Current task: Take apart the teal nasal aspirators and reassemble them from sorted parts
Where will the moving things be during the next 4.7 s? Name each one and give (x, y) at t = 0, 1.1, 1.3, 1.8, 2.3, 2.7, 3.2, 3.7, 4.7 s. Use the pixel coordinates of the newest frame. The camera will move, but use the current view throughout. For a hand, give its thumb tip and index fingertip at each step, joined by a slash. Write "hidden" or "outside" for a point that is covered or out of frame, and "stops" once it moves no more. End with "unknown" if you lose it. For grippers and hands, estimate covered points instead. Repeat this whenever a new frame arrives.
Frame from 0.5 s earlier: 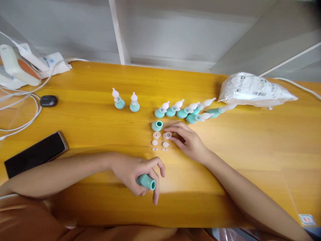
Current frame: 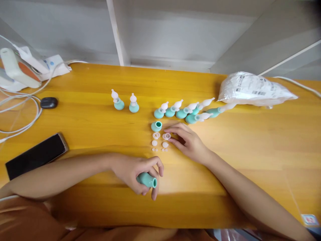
teal aspirator bulb: (147, 180) (182, 126) (171, 126) (166, 128) (170, 127) stops
teal aspirator bulb: (191, 118) (191, 118) (191, 118) (191, 118) (191, 118) (193, 118) (180, 164) (149, 167) (149, 171)
clear aspirator collar: (198, 118) (198, 118) (198, 118) (198, 118) (198, 118) (198, 118) (190, 155) (160, 155) (160, 160)
white aspirator nozzle tip: (205, 116) (205, 116) (205, 116) (205, 116) (204, 117) (203, 118) (199, 150) (165, 149) (166, 156)
left hand: (147, 197)/(157, 179) (146, 200)/(154, 175) (147, 199)/(154, 176) (148, 199)/(153, 177) (151, 191)/(151, 175) (156, 191)/(148, 179) (158, 182)/(163, 174) (159, 166)/(160, 169) (162, 168)/(162, 173)
right hand: (169, 138)/(164, 132) (188, 131)/(182, 124) (179, 127)/(175, 126) (174, 130)/(169, 130) (194, 125)/(188, 123) (198, 124)/(198, 117) (193, 156)/(192, 155) (173, 160)/(173, 145) (168, 168)/(165, 168)

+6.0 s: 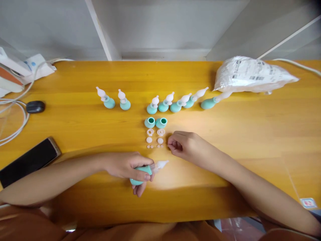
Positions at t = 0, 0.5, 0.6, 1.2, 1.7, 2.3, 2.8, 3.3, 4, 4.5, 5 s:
teal aspirator bulb: (140, 175) (140, 176) (140, 176) (138, 176) (136, 160) (137, 162) (137, 164) (140, 170) (141, 168) (141, 163) (138, 168)
clear aspirator collar: (154, 168) (155, 169) (154, 170) (148, 181) (147, 161) (145, 162) (146, 165) (148, 171) (149, 168) (148, 164) (148, 172)
white aspirator nozzle tip: (161, 165) (162, 165) (161, 167) (162, 175) (158, 165) (152, 164) (152, 167) (153, 173) (154, 171) (154, 166) (155, 173)
small clear valve: hidden hidden hidden hidden hidden hidden (156, 166) (175, 139) (171, 145) stops
left hand: (154, 178)/(149, 182) (154, 179)/(150, 178) (153, 181)/(151, 181) (146, 192)/(144, 193) (155, 170)/(150, 160) (155, 172)/(155, 163) (155, 174)/(155, 166) (154, 181)/(154, 172) (154, 177)/(154, 170) (155, 173)/(152, 164) (154, 183)/(150, 173)
right hand: (174, 145)/(172, 150) (171, 155)/(163, 151) (164, 175)/(155, 168) (163, 186)/(158, 176) (158, 171)/(157, 164) (156, 171)/(157, 168) (160, 171)/(156, 169) (177, 139)/(176, 140) (173, 145)/(172, 146) (164, 167)/(161, 159) (155, 178)/(153, 175)

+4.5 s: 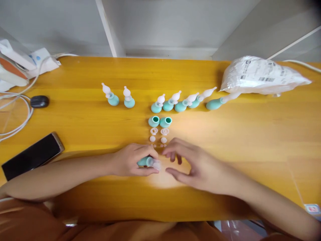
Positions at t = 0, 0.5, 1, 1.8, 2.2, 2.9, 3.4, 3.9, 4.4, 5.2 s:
teal aspirator bulb: (144, 161) (142, 166) (142, 167) (145, 165) (149, 176) (152, 178) (152, 177) stops
clear aspirator collar: (151, 163) (151, 171) (152, 171) (157, 166) (166, 179) (200, 175) (180, 129) (179, 131) (170, 134) (174, 130)
white aspirator nozzle tip: (157, 165) (158, 172) (175, 140) stops
left hand: (158, 172)/(155, 163) (157, 182)/(153, 172) (157, 187)/(153, 173) (148, 174)/(155, 162) (155, 193)/(158, 171) (151, 183)/(160, 182) (150, 179)/(160, 178) stops
right hand: (168, 166)/(165, 159) (158, 177)/(156, 174) (179, 140)/(176, 141) (184, 148)/(175, 144) (159, 188)/(163, 181) (195, 170)/(197, 170) (178, 131)/(178, 132) (182, 134)/(178, 133) (184, 131)/(174, 129) (179, 132)/(172, 131)

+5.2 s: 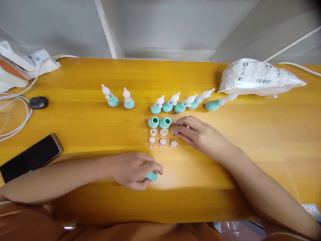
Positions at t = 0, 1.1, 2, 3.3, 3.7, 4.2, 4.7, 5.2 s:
teal aspirator bulb: (151, 176) (151, 175) (151, 170) (177, 122) stops
teal aspirator bulb: (212, 106) (212, 106) (212, 106) (212, 106) (212, 106) (212, 106) (222, 110) (150, 166)
clear aspirator collar: (223, 101) (223, 101) (223, 101) (223, 101) (223, 101) (223, 101) (241, 102) (163, 158)
white aspirator nozzle tip: (231, 97) (231, 97) (231, 97) (231, 97) (231, 97) (234, 94) (260, 94) (172, 153)
left hand: (149, 178)/(161, 177) (149, 178)/(160, 176) (152, 177)/(158, 165) (155, 189)/(158, 168) (154, 189)/(158, 168) (154, 188)/(158, 168) (155, 186)/(154, 177) (156, 184)/(157, 168)
right hand: (178, 133)/(172, 132) (184, 143)/(185, 141) (179, 155)/(187, 154) (183, 124)/(175, 113) (184, 124)/(177, 115) (232, 103)/(230, 96) (240, 96)/(239, 101) (166, 167)/(164, 154)

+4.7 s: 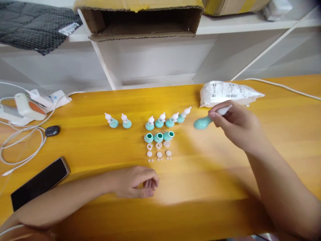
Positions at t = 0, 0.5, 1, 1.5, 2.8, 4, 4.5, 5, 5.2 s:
teal aspirator bulb: (202, 123) (150, 179) (150, 173) (150, 175) (149, 183) (140, 177) (141, 175) (142, 178) (142, 179)
clear aspirator collar: (213, 116) (160, 170) (159, 165) (161, 167) (163, 177) (148, 176) (149, 171) (150, 175) (151, 177)
white aspirator nozzle tip: (223, 110) (167, 164) (164, 160) (164, 163) (169, 174) (157, 180) (156, 178) (157, 180) (157, 183)
left hand: (154, 197)/(154, 190) (155, 195)/(156, 180) (156, 179)/(158, 178) (158, 187)/(152, 181) (154, 194)/(152, 186) (158, 188)/(158, 179) (157, 184)/(155, 177) (159, 188)/(157, 182) (159, 190)/(156, 183)
right hand: (208, 113)/(211, 116) (162, 177)/(159, 165) (168, 167)/(161, 163) (166, 170)/(161, 170) (179, 154)/(181, 158) (157, 182)/(159, 180) (166, 181)/(156, 176) (164, 186)/(160, 183) (163, 187)/(159, 186)

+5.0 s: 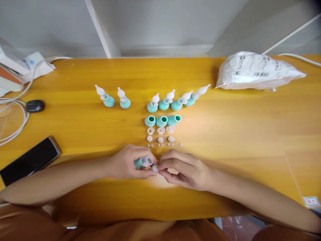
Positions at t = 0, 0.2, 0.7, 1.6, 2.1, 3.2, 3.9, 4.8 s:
teal aspirator bulb: (139, 163) (139, 164) (140, 166) (141, 165) (141, 165) (141, 165) (148, 178) (146, 182)
clear aspirator collar: (148, 161) (148, 163) (149, 166) (149, 166) (151, 166) (150, 167) (158, 184) (182, 130)
white aspirator nozzle tip: (155, 168) (155, 171) (156, 172) (157, 170) hidden (183, 140) stops
small clear valve: hidden (159, 171) (184, 142) stops
left hand: (157, 175)/(155, 168) (156, 177)/(154, 170) (156, 177)/(156, 172) (156, 177)/(158, 171) (156, 180)/(150, 164) (146, 174)/(150, 164) (157, 195)/(162, 177) (152, 205)/(158, 187)
right hand: (163, 175)/(159, 171) (162, 176)/(158, 174) (186, 141)/(190, 147) (189, 142)/(189, 146) (160, 177)/(152, 170) (188, 140)/(183, 141) (172, 192)/(158, 192) (189, 132)/(175, 134)

